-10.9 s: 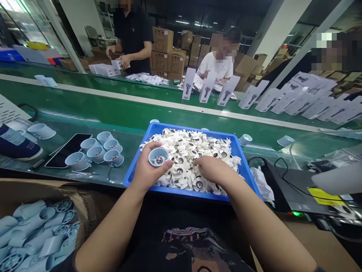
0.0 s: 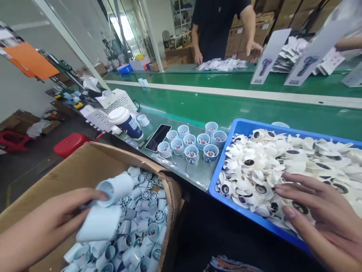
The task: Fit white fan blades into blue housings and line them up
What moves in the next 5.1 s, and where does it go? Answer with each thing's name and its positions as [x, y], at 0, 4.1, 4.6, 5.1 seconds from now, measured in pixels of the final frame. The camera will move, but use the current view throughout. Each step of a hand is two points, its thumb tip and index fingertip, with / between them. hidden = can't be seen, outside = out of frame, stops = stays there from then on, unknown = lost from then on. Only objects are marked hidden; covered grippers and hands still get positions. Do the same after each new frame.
bunch of light blue housings: hidden hidden [104, 160] [150, 142]

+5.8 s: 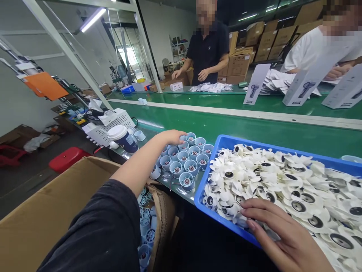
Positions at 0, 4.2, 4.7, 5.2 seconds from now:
left hand: [182, 145]/[186, 138] [128, 190]/[127, 192] unknown

